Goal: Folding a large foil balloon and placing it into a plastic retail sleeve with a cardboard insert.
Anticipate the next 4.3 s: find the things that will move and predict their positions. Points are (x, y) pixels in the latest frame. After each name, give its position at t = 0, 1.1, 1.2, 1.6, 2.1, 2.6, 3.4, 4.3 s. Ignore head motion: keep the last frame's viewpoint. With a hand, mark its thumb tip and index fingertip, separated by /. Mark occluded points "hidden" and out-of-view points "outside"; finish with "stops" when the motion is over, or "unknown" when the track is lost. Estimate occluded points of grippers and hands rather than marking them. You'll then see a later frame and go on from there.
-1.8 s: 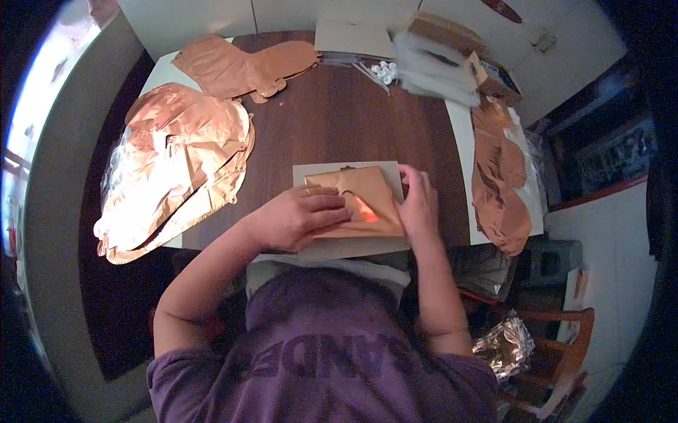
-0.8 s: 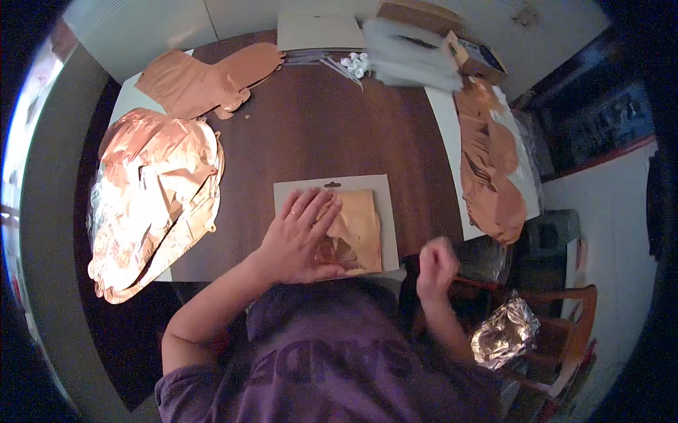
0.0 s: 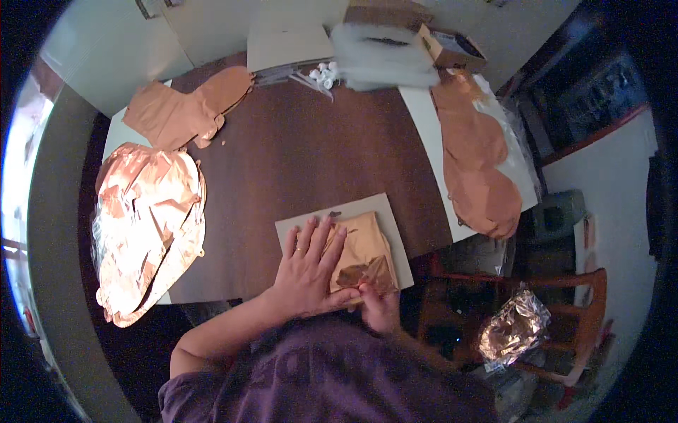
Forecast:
folded rose-gold foil balloon: (351, 259) (405, 236) (404, 237) (440, 240) (356, 283) (373, 294) (345, 278) (358, 268)
white cardboard insert: (343, 254) (416, 219) (416, 221) (451, 231) (345, 291) (357, 306) (331, 292) (341, 281)
clear plastic retail sleeve: hidden (383, 60) (381, 60) (382, 73) (320, 184) (309, 187) (319, 191) (312, 199)
left hand: (357, 292)/(338, 230) (369, 63)/(364, 58) (367, 60)/(361, 57) (368, 54)/(361, 54) (291, 206)/(286, 201) (277, 206)/(272, 201) (295, 232)/(293, 221) (303, 242)/(295, 235)
right hand: (361, 283)/(358, 273) (420, 260)/(421, 254) (418, 261)/(421, 254) (450, 268)/(455, 256) (386, 289)/(381, 281) (403, 304)/(399, 271) (374, 282)/(371, 268) (380, 282)/(376, 287)

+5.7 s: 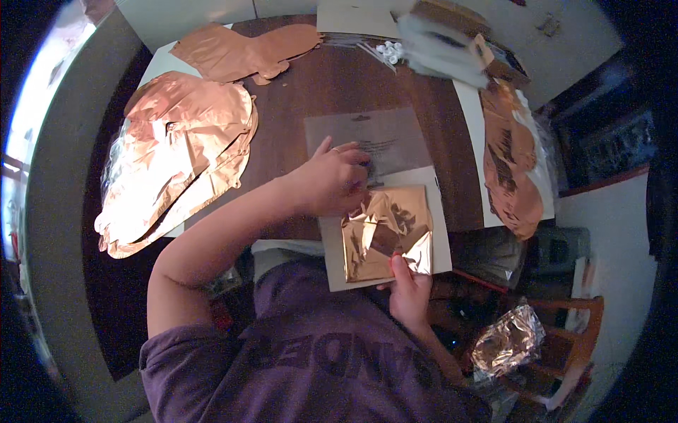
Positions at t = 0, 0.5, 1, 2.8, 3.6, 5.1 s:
folded rose-gold foil balloon: (386, 234) (370, 223) (352, 264) (349, 195) (351, 185) (354, 178)
white cardboard insert: (383, 229) (369, 219) (353, 259) (347, 193) (351, 183) (354, 175)
clear plastic retail sleeve: (369, 161) (363, 153) (358, 216) (347, 193) (352, 182) (349, 174)
left hand: (355, 199)/(350, 190) (300, 157)/(296, 145) (317, 243)/(320, 243) (345, 265)/(356, 265) (329, 238)/(341, 201) (347, 235)/(356, 216)
right hand: (396, 257)/(391, 256) (388, 248)/(377, 243) (419, 277)/(409, 254) (362, 244)/(362, 225) (393, 237)/(406, 215) (439, 178)/(437, 169)

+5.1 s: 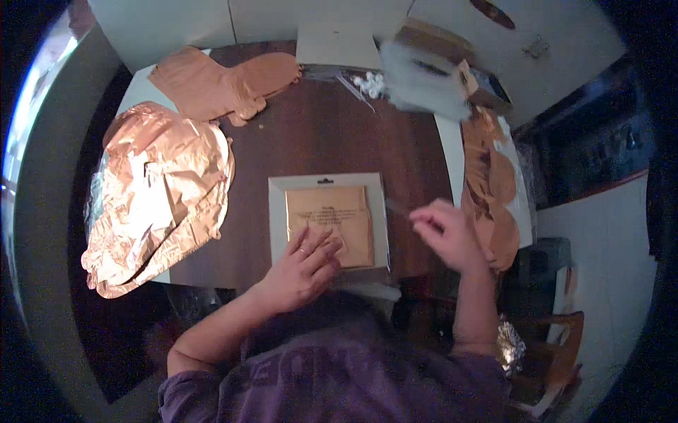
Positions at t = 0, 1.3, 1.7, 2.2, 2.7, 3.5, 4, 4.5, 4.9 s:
thin adhesive backing strip: (398, 208) hidden hidden (376, 283) (355, 321) hidden hidden hidden hidden
left hand: (327, 279)/(335, 262) (340, 282)/(359, 256) (347, 301)/(370, 270) (346, 300)/(369, 268) (347, 302)/(368, 273) (188, 303)/(185, 304) (198, 292)/(194, 293) (200, 355)/(196, 352) (250, 338)/(239, 321)
right hand: (418, 225)/(416, 215) (383, 274)/(392, 259) (390, 285)/(395, 276) (393, 282)/(398, 277) (365, 339)/(369, 333) (378, 295)/(384, 288) (381, 297)/(385, 292) (393, 300)/(398, 291) (374, 290)/(373, 268)

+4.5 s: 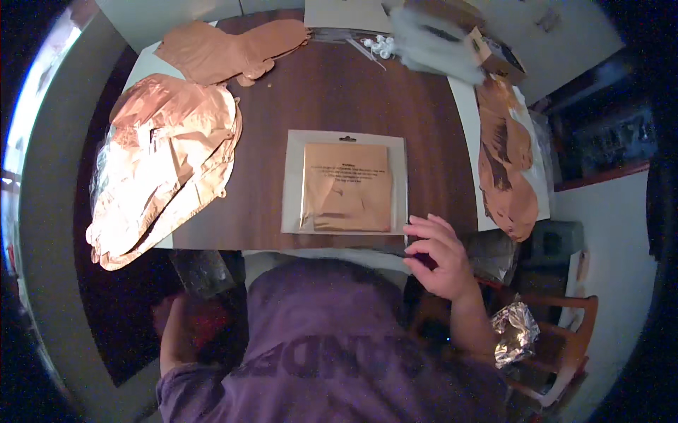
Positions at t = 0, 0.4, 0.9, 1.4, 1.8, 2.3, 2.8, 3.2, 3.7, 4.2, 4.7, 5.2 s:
folded rose-gold foil balloon: (346, 187) (346, 187) (351, 204) (355, 193) (390, 272) (515, 291) hidden hidden hidden hidden hidden hidden
white cardboard insert: (345, 184) (345, 184) (349, 201) (355, 190) (390, 267) (517, 290) hidden hidden hidden hidden hidden hidden
clear plastic retail sleeve: (345, 185) (345, 185) (349, 200) (354, 189) (390, 267) (517, 290) hidden hidden hidden hidden hidden hidden
rose-gold letter A foil balloon: (165, 161) (165, 161) (165, 161) (165, 161) (165, 161) (165, 161) (165, 161) (159, 157) (215, 155) (325, 151) (340, 147) (351, 149)
thin clear plastic straw: hidden hidden hidden hidden hidden hidden hidden hidden hidden hidden (357, 56) (495, 114)
left hand: (207, 333)/(204, 330) (255, 310)/(243, 292) (297, 256)/(289, 249) (309, 245)/(322, 216) (342, 301)/(374, 283) (304, 295)/(321, 282) (251, 270)/(259, 254) (159, 184)/(158, 185) (276, 200)/(275, 194) (298, 203)/(294, 167) (319, 154)/(319, 127) (317, 149)/(321, 123)
right hand: (406, 264)/(412, 253) (386, 255)/(384, 229) (395, 245)/(398, 238) (389, 235)/(410, 208) (453, 258)/(450, 237) (525, 309)/(528, 304) (520, 238)/(517, 240) (499, 179)/(502, 173) (269, 129)/(272, 131) (376, 122)/(378, 93) (367, 66)/(371, 65) (483, 107)/(490, 116)

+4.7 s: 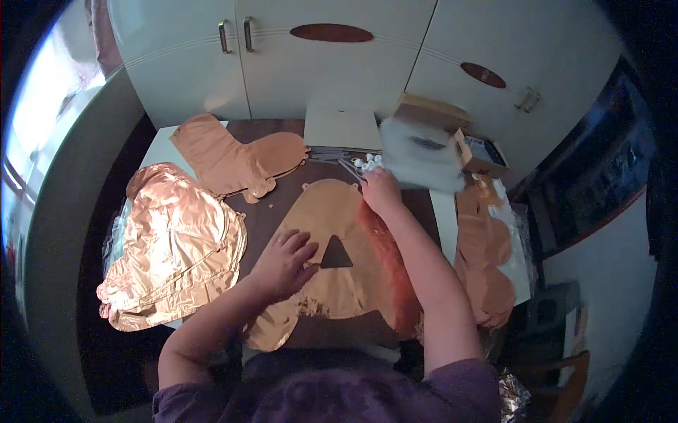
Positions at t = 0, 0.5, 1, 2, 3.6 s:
rose-gold letter B foil balloon: (483, 254) (483, 254) (483, 251) (479, 261) (528, 257)
thin clear plastic straw: (353, 172) (476, 217) (466, 214) hidden hidden
left hand: (314, 268)/(315, 246) (313, 266)/(317, 245) (482, 380)/(513, 410) (474, 218)/(467, 218) (386, 259)/(390, 231)
right hand: (362, 183)/(365, 181) (465, 212)/(472, 219) (464, 214)/(471, 217) (484, 222)/(484, 224) (512, 257)/(513, 250)

